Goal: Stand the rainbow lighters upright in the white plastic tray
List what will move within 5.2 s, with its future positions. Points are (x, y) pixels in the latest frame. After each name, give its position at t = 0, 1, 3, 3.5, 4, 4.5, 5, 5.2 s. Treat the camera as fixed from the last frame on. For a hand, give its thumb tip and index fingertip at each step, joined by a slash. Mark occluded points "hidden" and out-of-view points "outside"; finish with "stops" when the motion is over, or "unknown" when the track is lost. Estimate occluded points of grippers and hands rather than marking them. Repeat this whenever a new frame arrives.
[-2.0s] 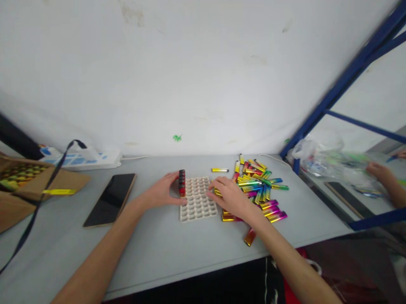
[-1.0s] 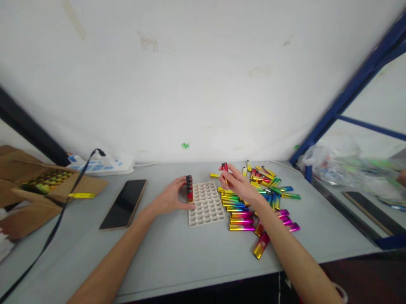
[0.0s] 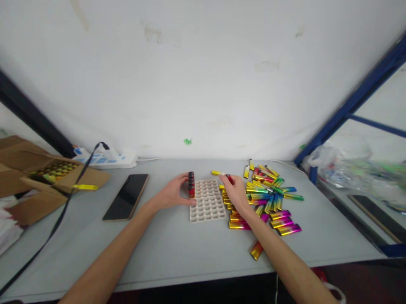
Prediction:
red and gold lighter: (230, 179) (195, 193) stops
red and gold lighter: hidden hidden (236, 170) (229, 175) (230, 178) (220, 181) (198, 198) (195, 197)
left hand: (196, 204)/(195, 179) (196, 212)/(196, 179) (195, 211)/(195, 179) (195, 211)/(196, 177) (196, 210)/(196, 178) (195, 211)/(196, 178) (192, 207)/(194, 178) (190, 189)/(192, 177)
right hand: (219, 173)/(228, 186) (194, 198)/(197, 195) (227, 168)/(234, 181) (224, 173)/(229, 188) (223, 176)/(228, 187) (213, 181)/(216, 187) (196, 200)/(204, 205) (194, 203)/(199, 201)

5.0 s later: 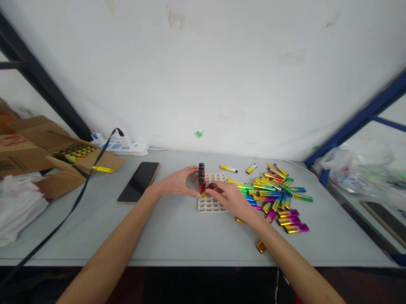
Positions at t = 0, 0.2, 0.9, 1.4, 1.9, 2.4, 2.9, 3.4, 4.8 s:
red and gold lighter: hidden hidden hidden (274, 172) (251, 162) (232, 171) (234, 176) (222, 181) (202, 193)
left hand: (201, 198)/(203, 170) (200, 180)/(200, 169) (190, 159)/(199, 158) (193, 160)/(198, 162) (195, 161)/(199, 165) (195, 161)/(199, 168) (196, 162)/(199, 170) (196, 162)/(199, 170) (199, 164)/(196, 174)
right hand: (206, 190)/(212, 197) (202, 193)/(207, 193) (262, 175)/(260, 176) (268, 177)/(270, 179) (242, 162)/(240, 163) (225, 171)/(228, 181) (227, 175)/(232, 185) (217, 181)/(222, 188) (263, 165)/(264, 166)

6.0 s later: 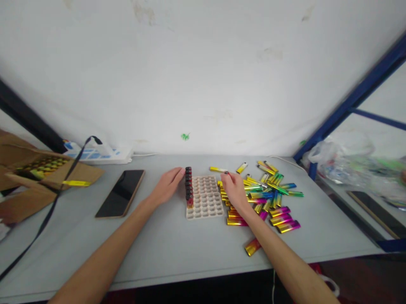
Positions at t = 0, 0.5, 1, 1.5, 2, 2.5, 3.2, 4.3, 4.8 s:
red and gold lighter: (228, 175) (218, 180) (195, 205) (189, 205) stops
red and gold lighter: hidden hidden hidden hidden hidden hidden (265, 165) (216, 179) (216, 183)
pink and gold lighter: (254, 246) (254, 246) (254, 246) (254, 246) (253, 227) stops
right hand: (222, 173)/(226, 186) (211, 180)/(215, 188) (192, 208)/(193, 207) (225, 210)/(230, 210) (257, 233)/(252, 225) (273, 175)/(271, 175) (266, 166)/(265, 167) (217, 174)/(214, 173) (205, 181)/(214, 195)

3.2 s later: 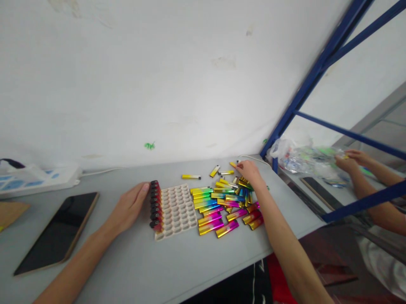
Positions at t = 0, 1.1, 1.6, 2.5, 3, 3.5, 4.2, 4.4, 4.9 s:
red and gold lighter: (237, 166) (185, 192) (186, 196) (178, 212) (166, 229) (162, 230) (134, 235) stops
left hand: (151, 186)/(155, 190) (151, 187)/(155, 194) (151, 186)/(152, 197) (151, 187)/(152, 198) (149, 186)/(153, 197) (147, 185)/(157, 192) (148, 186)/(156, 193) (149, 185)/(156, 194) (144, 186)/(150, 175)
right hand: (237, 167)/(237, 168) (184, 187)/(183, 185) (173, 196)/(185, 209) (169, 212)/(183, 218) (159, 235)/(164, 232) (150, 245)/(165, 232) (193, 179)/(196, 177) (193, 176)/(196, 174) (186, 182)/(184, 181)

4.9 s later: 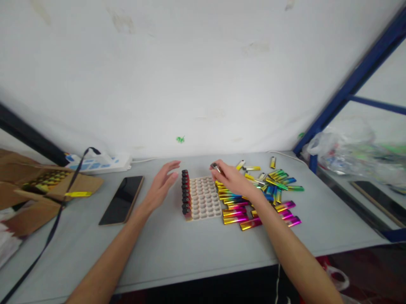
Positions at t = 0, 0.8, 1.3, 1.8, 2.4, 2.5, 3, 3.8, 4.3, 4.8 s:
white plastic tray: (203, 198) (200, 201) (187, 206) (188, 204) stops
silver and gold lighter: (217, 171) (204, 191) (194, 196) (195, 194) (197, 193) (198, 192) (198, 177) (202, 180) (192, 174) (191, 175)
left hand: (177, 172)/(181, 163) (174, 166)/(187, 171) (168, 163)/(183, 172) (170, 164)/(183, 173) stops
right hand: (212, 172)/(210, 171) (206, 197)/(207, 194) (195, 202)/(196, 199) (196, 200)/(198, 196) (197, 201)/(201, 200) (196, 201)/(202, 200) (194, 176)/(197, 185) (200, 168)/(195, 183) (191, 172)/(192, 171) (191, 172)/(191, 170)

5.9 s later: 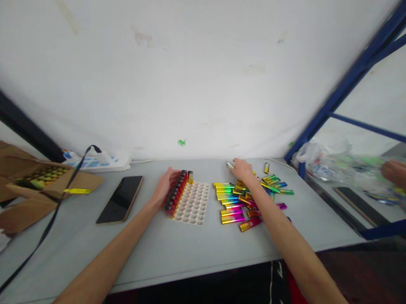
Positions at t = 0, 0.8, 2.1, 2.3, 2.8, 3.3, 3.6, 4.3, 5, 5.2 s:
silver and gold lighter: (232, 167) (213, 174) (196, 180) (194, 180) (193, 181) (194, 182) (191, 180) stops
right hand: (231, 167)/(232, 165) (205, 173)/(217, 183) (189, 181)/(200, 186) (184, 180)/(195, 184) (185, 181)/(192, 185) (188, 184)/(193, 184) (189, 185)/(193, 183) (190, 183)/(192, 182) (230, 177)/(231, 179) (245, 172)/(242, 170)

